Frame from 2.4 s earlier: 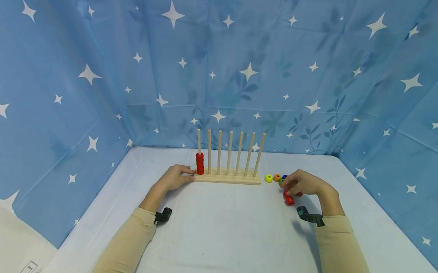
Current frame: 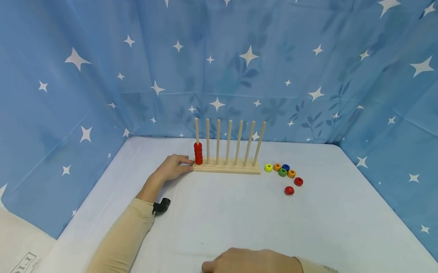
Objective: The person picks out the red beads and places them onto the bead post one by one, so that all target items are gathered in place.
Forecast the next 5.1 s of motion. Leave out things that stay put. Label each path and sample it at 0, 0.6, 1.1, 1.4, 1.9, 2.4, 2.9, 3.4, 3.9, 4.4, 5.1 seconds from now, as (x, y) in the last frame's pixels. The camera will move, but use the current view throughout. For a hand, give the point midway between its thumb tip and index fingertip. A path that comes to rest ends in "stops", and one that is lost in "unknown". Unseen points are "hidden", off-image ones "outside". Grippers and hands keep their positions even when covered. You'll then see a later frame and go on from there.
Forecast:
red wooden bead: hidden (228, 153) (239, 138) (240, 140) (236, 139) (227, 135) (216, 128) (210, 122) (206, 117) (202, 116) (198, 117)

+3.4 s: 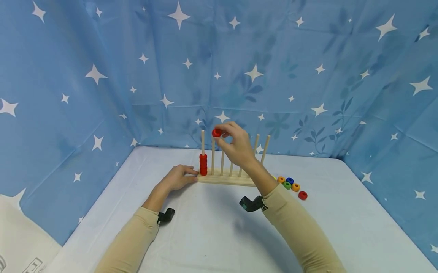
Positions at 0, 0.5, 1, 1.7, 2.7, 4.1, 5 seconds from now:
red wooden bead: (217, 133) (213, 128) (209, 127) (205, 128) (203, 129) (203, 152) (203, 152)
right hand: (217, 133) (213, 128) (209, 127) (206, 129) (204, 130) (206, 132) (225, 146)

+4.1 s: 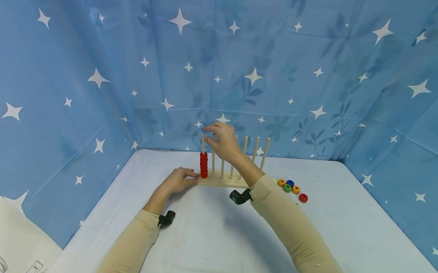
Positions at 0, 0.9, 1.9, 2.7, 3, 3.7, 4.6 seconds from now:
right hand: (206, 134) (225, 148) (240, 155) (261, 148) (271, 147) (283, 161) (285, 186)

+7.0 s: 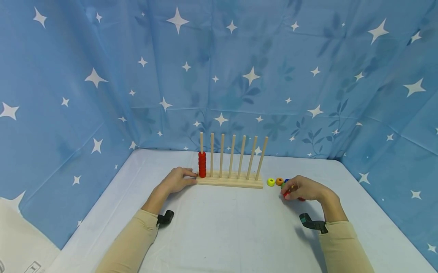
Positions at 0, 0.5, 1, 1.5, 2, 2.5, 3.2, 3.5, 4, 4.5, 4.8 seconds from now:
red wooden bead: (286, 195) (284, 189) (279, 181) (273, 166) (270, 159) (265, 154) (257, 150) (250, 149) (238, 147) (232, 144) (228, 142)
right hand: (287, 198) (284, 192) (279, 183) (274, 169) (271, 161) (266, 155) (258, 152) (252, 149) (239, 148) (233, 145) (230, 143)

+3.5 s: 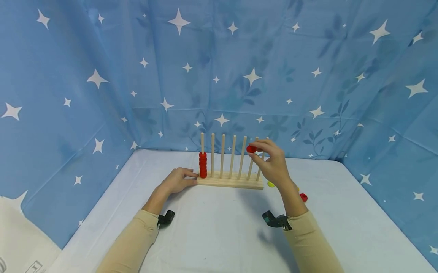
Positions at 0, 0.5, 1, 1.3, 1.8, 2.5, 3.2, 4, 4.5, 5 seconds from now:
red wooden bead: (251, 149) (239, 148) (232, 145) (229, 143) (226, 136) (217, 129) (210, 129) (204, 131) stops
right hand: (253, 150) (240, 148) (233, 146) (230, 144) (227, 137) (218, 130) (212, 130) (206, 132) stops

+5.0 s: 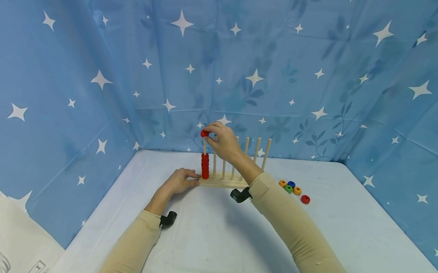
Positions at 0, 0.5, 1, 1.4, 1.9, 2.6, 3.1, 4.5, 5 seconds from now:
red wooden bead: (205, 133) (205, 133) (205, 151) stops
right hand: (207, 134) (206, 134) (206, 134) (208, 132) (213, 134) (224, 148) (229, 154) (255, 146) (265, 147)

